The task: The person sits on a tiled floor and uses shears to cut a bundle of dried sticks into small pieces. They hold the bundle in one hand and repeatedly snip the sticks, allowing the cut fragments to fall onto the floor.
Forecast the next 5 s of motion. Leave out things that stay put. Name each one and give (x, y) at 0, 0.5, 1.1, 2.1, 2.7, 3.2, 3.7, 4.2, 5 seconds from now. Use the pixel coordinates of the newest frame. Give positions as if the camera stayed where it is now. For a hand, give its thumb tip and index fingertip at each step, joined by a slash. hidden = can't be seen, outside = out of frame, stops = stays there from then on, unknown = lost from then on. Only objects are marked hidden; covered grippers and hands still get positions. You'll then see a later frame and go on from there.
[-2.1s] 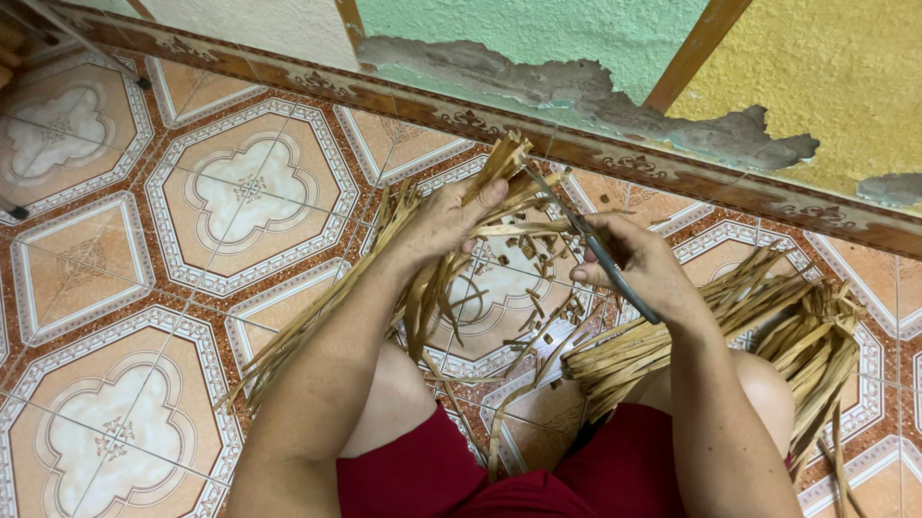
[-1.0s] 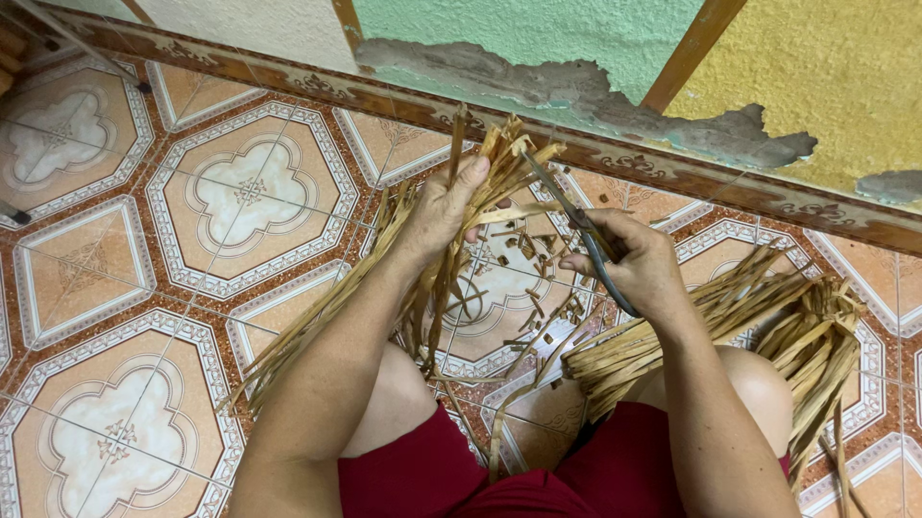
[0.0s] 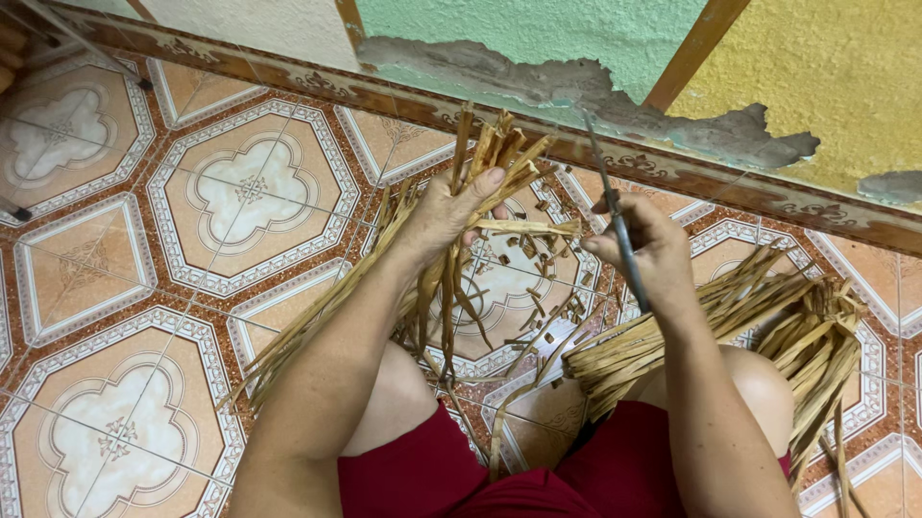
metal shears with dark handles: (617, 219) (600, 231) (625, 220) (645, 201) (613, 224) (602, 237) (629, 181) (709, 203) (473, 345)
bundle of dried sticks: (457, 224) (456, 234) (462, 239) (467, 238) (473, 243) (478, 244) (549, 258) (560, 209) (442, 170)
left hand: (499, 174)/(503, 193) (508, 187)/(507, 212) (523, 251)/(513, 187) (514, 236)/(504, 217) (531, 241)/(523, 203) (533, 236)/(522, 230) (579, 257)/(567, 235) (538, 175)/(591, 199) (457, 109)/(473, 107)
right hand: (580, 246)/(595, 216) (572, 262)/(588, 219) (592, 245)/(603, 208) (606, 219)/(615, 202) (570, 252)/(592, 189) (572, 248)/(582, 197) (567, 221)/(609, 169) (590, 220)/(657, 193) (467, 389)/(465, 323)

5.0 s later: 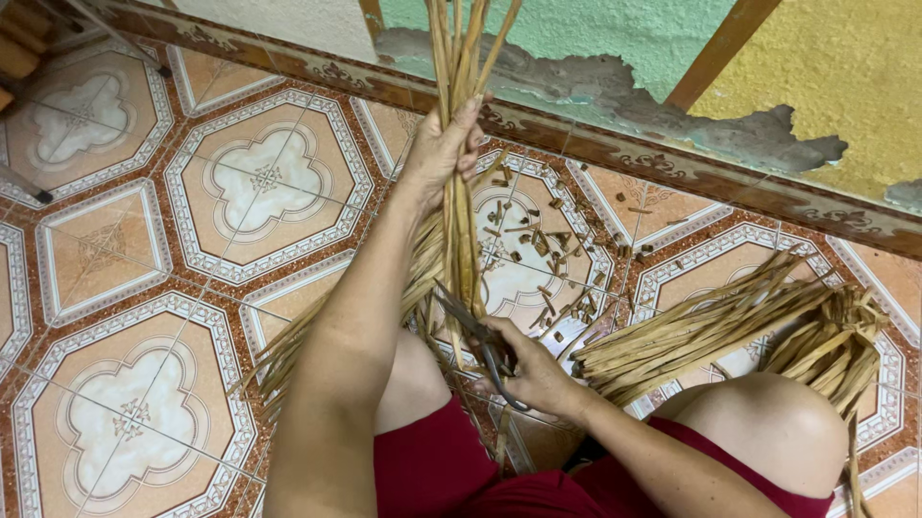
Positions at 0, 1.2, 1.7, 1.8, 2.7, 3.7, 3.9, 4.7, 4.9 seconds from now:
metal shears with dark handles: (483, 342) (620, 239) (673, 214) (696, 210) (712, 212) (630, 235) (634, 235) (662, 235) (658, 235)
bundle of dried sticks: (457, 165) (472, 222) (461, 210) (452, 206) (433, 191) (430, 192) (431, 196) (458, 236) (459, 238)
left hand: (473, 104)/(490, 103) (521, 205)/(494, 229) (505, 191)/(495, 212) (496, 182)/(489, 202) (462, 157)/(450, 190) (458, 154)/(452, 184) (463, 164)/(457, 194) (498, 237)/(490, 242) (504, 247)/(496, 248)
right hand: (475, 386)/(475, 320) (595, 259)/(610, 222) (640, 234)/(637, 220) (664, 230)/(657, 213) (685, 221)/(677, 205) (600, 259)/(610, 232) (612, 252)/(614, 227) (634, 250)/(645, 221) (631, 250)/(639, 228)

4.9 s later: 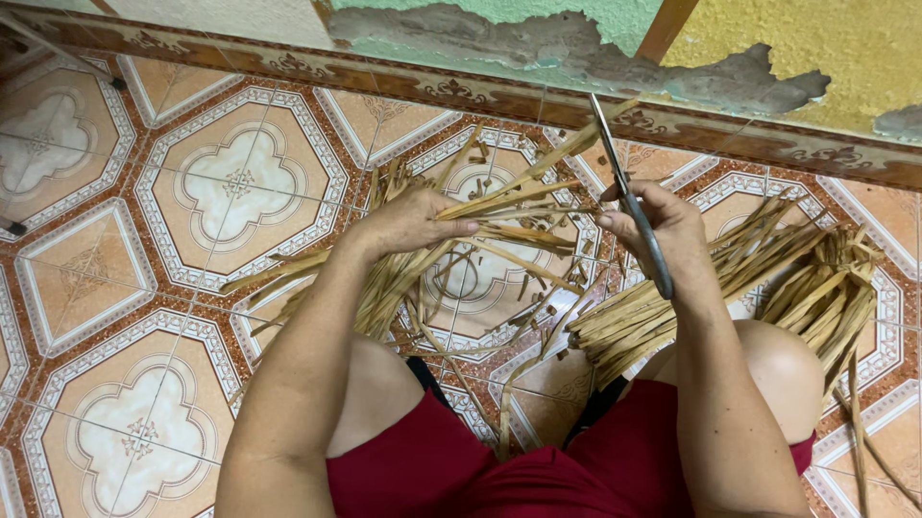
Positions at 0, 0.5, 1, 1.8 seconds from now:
metal shears with dark handles: (628, 199) (578, 187) (592, 224) outside
bundle of dried sticks: (429, 227) (415, 153) (568, 195) (665, 212)
left hand: (475, 231)/(469, 232) (444, 110)/(439, 127) (585, 163)/(557, 106) (694, 226)/(685, 214)
right hand: (602, 218)/(608, 194) (538, 238)/(554, 187) (537, 226)/(561, 196) outside

